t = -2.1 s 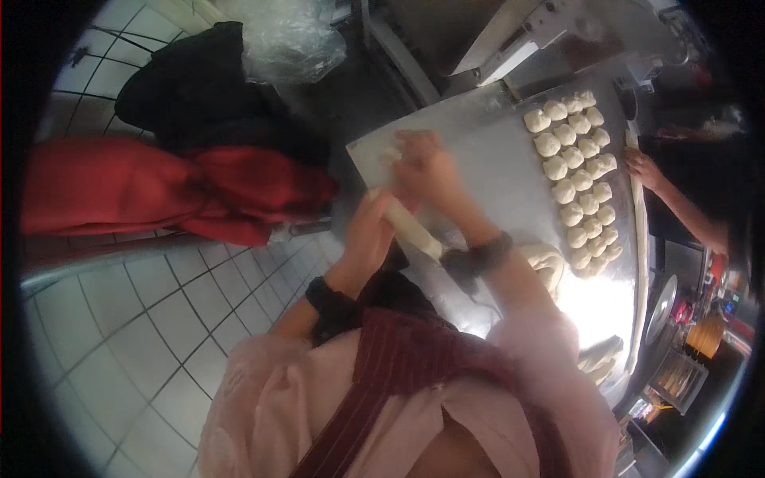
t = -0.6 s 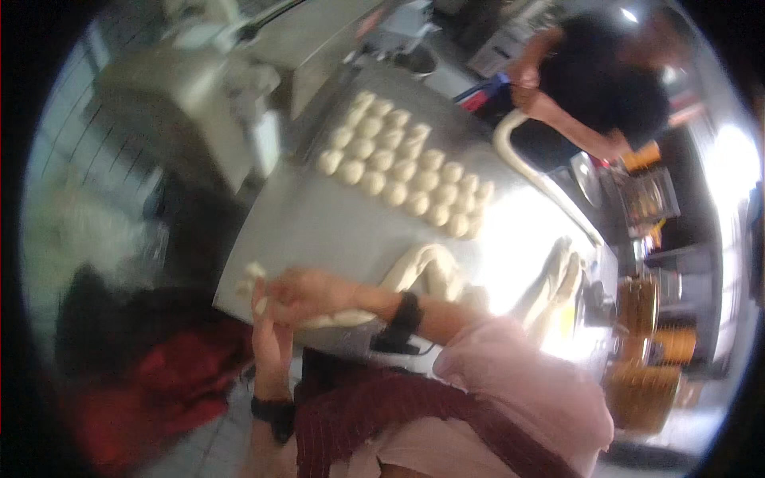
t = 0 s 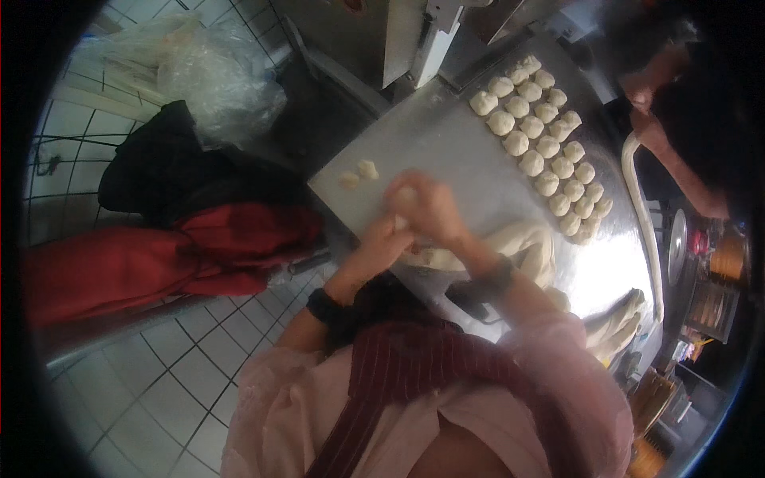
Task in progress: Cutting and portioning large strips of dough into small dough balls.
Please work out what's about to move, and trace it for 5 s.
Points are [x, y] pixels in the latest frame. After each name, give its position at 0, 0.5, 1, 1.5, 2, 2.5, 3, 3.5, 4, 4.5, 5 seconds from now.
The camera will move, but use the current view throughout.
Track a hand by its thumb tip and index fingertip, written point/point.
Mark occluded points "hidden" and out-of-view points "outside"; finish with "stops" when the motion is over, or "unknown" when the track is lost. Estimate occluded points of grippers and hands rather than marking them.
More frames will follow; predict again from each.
long dough strip: [430, 257] [404, 234] [445, 238] [420, 235] [445, 236] [448, 240] [429, 238] [455, 237] [456, 237] [433, 220] [466, 228]
small dough ball: [406, 195] [383, 154] stops
small dough ball: hidden hidden [413, 183] [414, 141] [399, 143] stops
small dough ball: hidden hidden hidden hidden hidden [419, 188] [417, 128] stops
small dough ball: hidden hidden hidden hidden hidden hidden hidden hidden [422, 178] [432, 116] [432, 117]
left hand: [416, 232]/[419, 227] [364, 200]/[374, 208] [419, 217]/[424, 185] [381, 200]/[390, 205] [384, 183]/[394, 166] [429, 223]/[433, 196] [393, 197]/[407, 213] [408, 184]/[407, 161] [438, 208]/[445, 200] [384, 184]/[395, 197] [430, 173]/[432, 151]
right hand: [391, 204]/[390, 190] [384, 165]/[379, 147] [402, 201]/[403, 179] [414, 145]/[416, 128] [401, 207]/[397, 179] [407, 202]/[410, 183] [420, 133]/[416, 114] [411, 209]/[408, 169] [414, 192]/[415, 169] [433, 121]/[429, 105] [424, 200]/[422, 172]

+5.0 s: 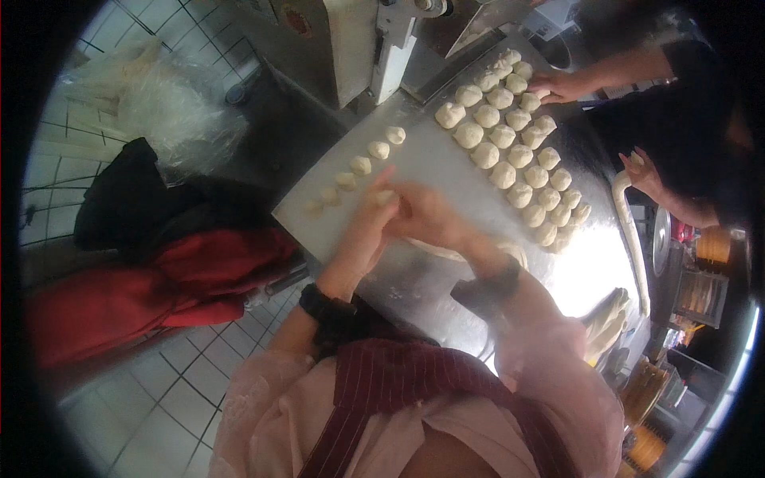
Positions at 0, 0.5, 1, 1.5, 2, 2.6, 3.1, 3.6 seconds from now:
long dough strip: [433, 250] [441, 246] [417, 248] [404, 246] [371, 223] [401, 285] [380, 290] [381, 278]
small dough ball: hidden [413, 160] [410, 120] stops
small dough ball: hidden hidden hidden hidden hidden [374, 244] [330, 222] [327, 222]
left hand: [392, 196]/[395, 171] [434, 250]/[433, 253] [367, 223]/[374, 233] [348, 223]/[369, 230] [379, 220]/[367, 193] [389, 262]/[399, 258] [345, 273]/[354, 278] [344, 262]/[351, 266]
right hand: [387, 225]/[385, 195] [401, 165]/[409, 155] [412, 125]/[406, 110] [414, 124]/[410, 111] [378, 249]/[370, 199] [368, 252]/[369, 236] [333, 230]/[329, 213] [330, 227]/[326, 214]

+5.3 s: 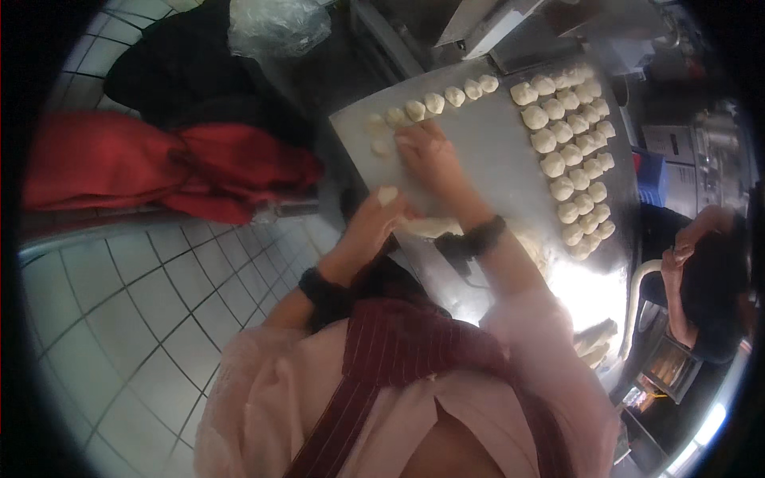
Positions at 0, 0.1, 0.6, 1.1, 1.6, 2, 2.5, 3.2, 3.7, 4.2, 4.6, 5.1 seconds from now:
long dough strip: [428, 226] [432, 219] [432, 228] [422, 232] [435, 223] [451, 225] [459, 228] [436, 217] [464, 223] [465, 223] [439, 206] [468, 224]
small dough ball: hidden hidden hidden hidden hidden hidden [447, 180] [427, 132] stops
small dough ball: hidden hidden hidden hidden hidden hidden hidden hidden [443, 173] [463, 131] [448, 123] [447, 124]
left hand: [402, 197]/[408, 205] [401, 190]/[409, 187] [420, 211]/[422, 181] [409, 235]/[414, 198] [409, 207]/[415, 190] [437, 188]/[423, 146] [457, 205]/[460, 178] [399, 171]/[409, 180] [445, 184]/[445, 146] [455, 215]/[452, 222] [407, 162]/[421, 170] [447, 181]/[441, 141]
right hand: [400, 146]/[401, 131] [413, 147]/[413, 129] [416, 193]/[405, 178] [383, 147]/[385, 132] [403, 160]/[406, 145] [422, 196]/[432, 154] [437, 189]/[442, 173] [426, 141]/[428, 120] [425, 182]/[428, 162] [446, 135]/[452, 125] [449, 133]/[447, 113] [430, 184]/[435, 161]

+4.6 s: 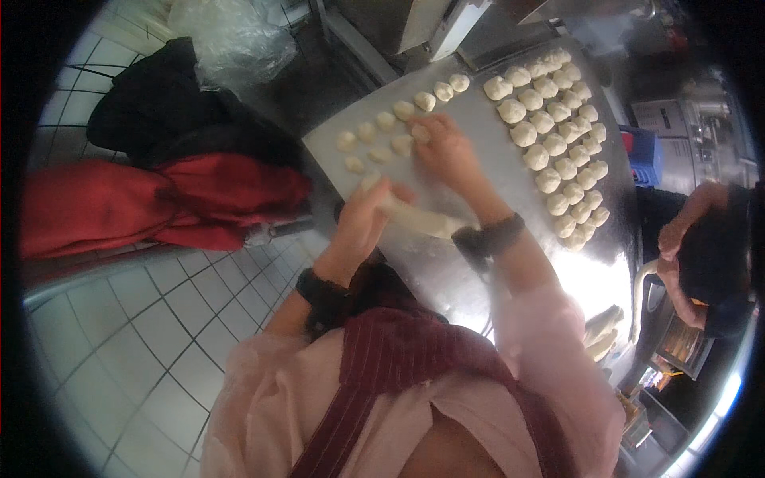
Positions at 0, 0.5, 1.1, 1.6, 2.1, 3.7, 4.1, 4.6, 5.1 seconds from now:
long dough strip: [418, 220] [449, 234] [424, 227] [455, 233] [456, 238] [441, 234] [442, 221] [464, 236] [442, 234]
small dough ball: hidden [418, 184] [443, 124] [430, 128] stops
small dough ball: hidden hidden hidden hidden [432, 176] [445, 120] stops
small dough ball: hidden hidden hidden hidden hidden hidden hidden [424, 185] [471, 115]
left hand: [382, 180]/[397, 185] [422, 194]/[414, 154] [395, 193]/[400, 207] [406, 172]/[410, 152] [439, 214]/[443, 204] [401, 189]/[405, 206] [401, 173]/[414, 177] [438, 216]/[447, 169] [413, 211]/[415, 216]
right hand: [422, 144]/[419, 123] [406, 199]/[409, 175] [437, 131]/[438, 115] [418, 197]/[416, 161] [423, 174]/[424, 163] [462, 123]/[460, 107] [465, 139]/[465, 117] [427, 191]/[430, 169] [478, 118]/[482, 105]

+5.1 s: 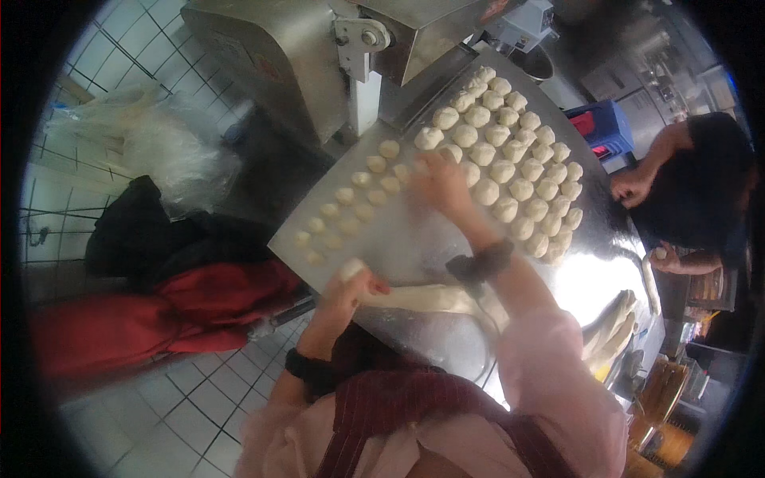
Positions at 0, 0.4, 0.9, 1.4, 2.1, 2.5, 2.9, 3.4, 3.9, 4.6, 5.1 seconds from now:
long dough strip: [411, 298] [408, 301] [399, 295] [420, 309] [397, 338] [399, 335] [406, 335] [396, 335] [397, 333] [394, 329] [417, 318]
small dough ball: hidden hidden hidden [378, 280] [299, 253] [291, 250] stops
left hand: [378, 286]/[383, 288] [364, 277]/[369, 286] [357, 281]/[368, 275] [388, 293]/[371, 249] [385, 325]/[391, 321] [384, 319]/[392, 303] [386, 316]/[391, 323] [384, 326]/[392, 310] [380, 317]/[387, 304] [378, 311]/[385, 299] [386, 283]/[370, 249]
right hand: [420, 173]/[421, 158] [419, 169]/[411, 149] [365, 264]/[358, 239] [373, 293]/[368, 269] [303, 260]/[294, 245] [298, 249]/[287, 232] [318, 236]/[307, 227] [312, 237]/[303, 230] [316, 233]/[310, 225] [316, 245]/[305, 231] [381, 304]/[373, 273]

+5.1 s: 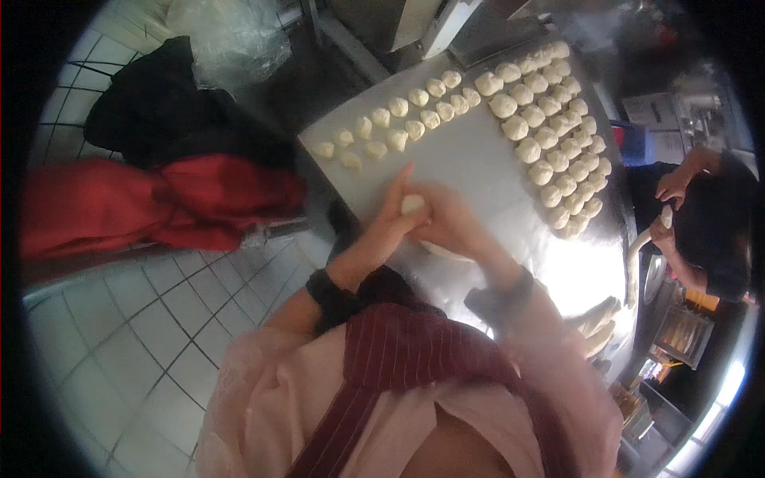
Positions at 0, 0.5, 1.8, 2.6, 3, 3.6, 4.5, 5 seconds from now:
long dough strip: [440, 250] [436, 263] [443, 261] [420, 251] [447, 261] [441, 257] [454, 261] [438, 256]
small dough ball: hidden [415, 213] [364, 187] stops
small dough ball: hidden hidden [420, 211] [385, 177] stops
small dough ball: hidden hidden hidden hidden hidden [436, 166] [404, 168] [404, 168]
small dough ball: hidden hidden hidden hidden hidden hidden [421, 205] [437, 161]
left hand: [418, 205]/[406, 169] [424, 241]/[429, 236] [428, 232]/[426, 190] [375, 215]/[387, 210] [415, 207]/[397, 166] [440, 253]/[442, 255] [424, 205]/[415, 166] [437, 247]/[438, 249]
right hand: [407, 225]/[407, 191] [405, 216]/[402, 205] [407, 219]/[407, 201] [399, 202]/[401, 164] [404, 235]/[405, 185] [423, 168]/[427, 160] [411, 222]/[410, 190] [426, 168]/[429, 154]

